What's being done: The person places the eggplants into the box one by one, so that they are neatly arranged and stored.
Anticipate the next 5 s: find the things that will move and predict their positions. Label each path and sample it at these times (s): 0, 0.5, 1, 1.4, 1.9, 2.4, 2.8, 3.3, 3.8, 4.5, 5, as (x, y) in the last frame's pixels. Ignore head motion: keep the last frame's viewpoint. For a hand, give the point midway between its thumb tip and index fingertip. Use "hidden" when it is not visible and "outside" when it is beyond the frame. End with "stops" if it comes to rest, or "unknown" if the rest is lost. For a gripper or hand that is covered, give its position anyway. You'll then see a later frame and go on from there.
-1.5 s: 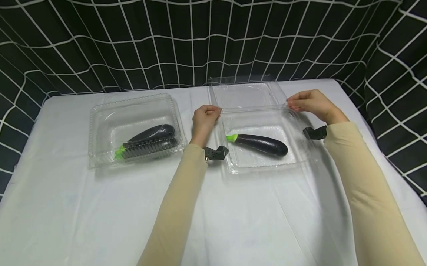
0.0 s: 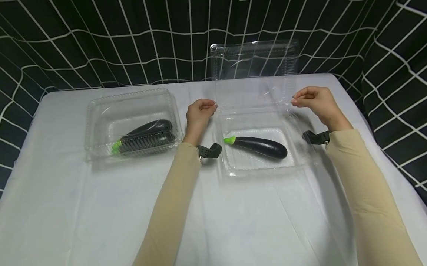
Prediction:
clear plastic box with hinged lid: (258, 115) (260, 116) (258, 113) (255, 116) (255, 116) (254, 115) (255, 115) (255, 117) (257, 123) (254, 126) (245, 120)
left hand: (225, 107) (227, 108) (225, 99) (222, 98) (220, 100) (219, 100) (219, 95) (220, 77) (221, 93) (220, 123) (218, 137)
right hand: (295, 102) (296, 103) (295, 103) (292, 103) (302, 80) (319, 57) (321, 58) (325, 66) (329, 84) (320, 120) (305, 131)

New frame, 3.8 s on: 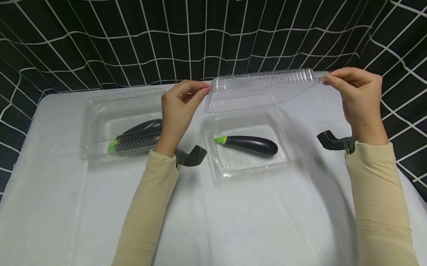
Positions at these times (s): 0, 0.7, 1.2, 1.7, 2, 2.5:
clear plastic box with hinged lid: (255, 121) (252, 125) (244, 119) (241, 120) (242, 120) hidden
left hand: (219, 92) (218, 122) (217, 136) (217, 142) (214, 145) unknown
right hand: (326, 82) (317, 117) (303, 129) (295, 133) (294, 133) unknown

